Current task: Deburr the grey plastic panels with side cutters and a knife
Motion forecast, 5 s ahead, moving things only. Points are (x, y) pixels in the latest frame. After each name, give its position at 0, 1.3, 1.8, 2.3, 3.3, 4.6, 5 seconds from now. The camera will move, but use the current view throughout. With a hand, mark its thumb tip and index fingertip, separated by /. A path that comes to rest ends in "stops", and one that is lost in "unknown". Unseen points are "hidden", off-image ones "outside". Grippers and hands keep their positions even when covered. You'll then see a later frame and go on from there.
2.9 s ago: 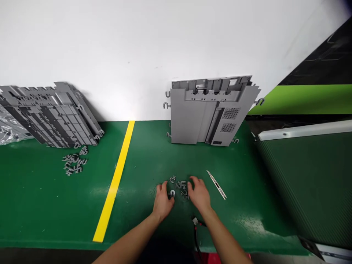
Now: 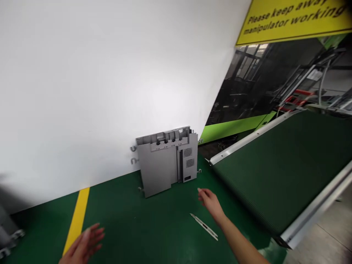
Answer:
grey plastic panel with two vents: (168, 165) outside outside outside outside outside outside
right hand: (198, 189)/(198, 193) (184, 211)/(190, 224) (181, 258)/(181, 256) outside outside outside outside

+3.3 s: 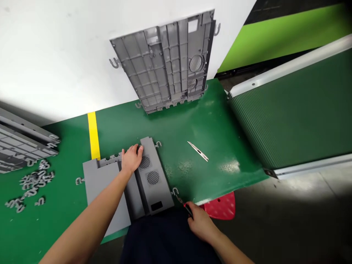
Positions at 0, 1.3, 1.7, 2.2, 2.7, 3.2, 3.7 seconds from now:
red and black side cutters: (186, 207) (178, 204) (178, 204) (181, 205) (171, 176) (158, 157) (158, 156)
right hand: (192, 220)/(185, 206) (178, 210)/(179, 208) (177, 207)/(178, 208) (178, 208)/(182, 213) (165, 176)/(170, 181) (151, 155)/(160, 163) (152, 153)/(160, 162)

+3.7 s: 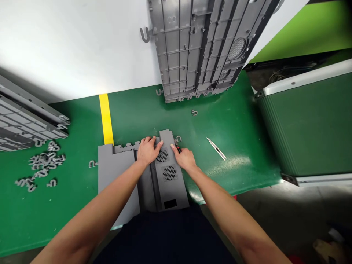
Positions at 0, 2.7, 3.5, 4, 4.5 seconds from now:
grey plastic panel with two vents: (142, 181) (121, 186) (152, 177) (150, 175) (150, 174)
red and black side cutters: (178, 149) (215, 178) (205, 179) (199, 175) (198, 174)
left hand: (162, 142)/(156, 137) (93, 231)/(84, 236) (154, 206)/(146, 197) (170, 190)/(156, 182) (170, 190)/(156, 182)
right hand: (172, 145)/(177, 155) (210, 183)/(209, 182) (201, 182)/(204, 185) (194, 177)/(198, 180) (193, 176)/(198, 177)

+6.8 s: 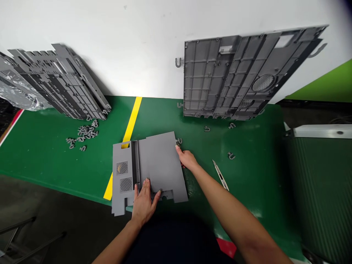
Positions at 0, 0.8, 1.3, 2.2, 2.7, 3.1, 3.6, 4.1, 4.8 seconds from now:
grey plastic panel with two vents: (149, 170) (148, 170) (148, 170) (148, 172) (142, 180) (87, 234) (94, 211) (99, 211) (83, 213)
red and black side cutters: (180, 149) (179, 148) (185, 150) (202, 183) (200, 187) stops
slim white utility knife: (221, 176) (221, 176) (221, 176) (221, 176) (216, 168) (203, 193) (144, 227) (92, 258) (76, 248)
left hand: (159, 193)/(149, 180) (159, 194)/(150, 179) (159, 194)/(150, 180) (179, 126)/(170, 133) (156, 117)/(148, 123) (122, 124)/(118, 139) (99, 113)/(107, 125) (83, 115)/(93, 124) (67, 115)/(76, 126)
right hand: (176, 146)/(178, 159) (173, 144)/(178, 154) (178, 148)/(188, 156) (210, 181)/(214, 177) (219, 175)/(219, 172) (202, 182)/(194, 183) (120, 256)/outside outside outside

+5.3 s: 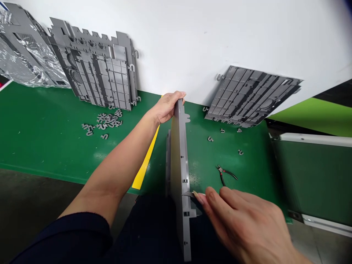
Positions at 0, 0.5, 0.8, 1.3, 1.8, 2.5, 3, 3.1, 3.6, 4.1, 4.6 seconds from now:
slim white utility knife: (195, 195) (195, 196) (195, 197) (195, 203) (195, 214) (190, 114) (189, 109) (189, 109) (189, 109) (187, 118) (189, 109)
right hand: (201, 203)/(212, 209) (203, 204)/(210, 203) (203, 204)/(210, 200) (202, 211)/(209, 202) (204, 225)/(213, 224) (194, 111)/(207, 125) (194, 106)/(203, 117) (194, 106)/(204, 117) (193, 108)/(205, 118) (191, 115)/(204, 126) (192, 108)/(205, 118)

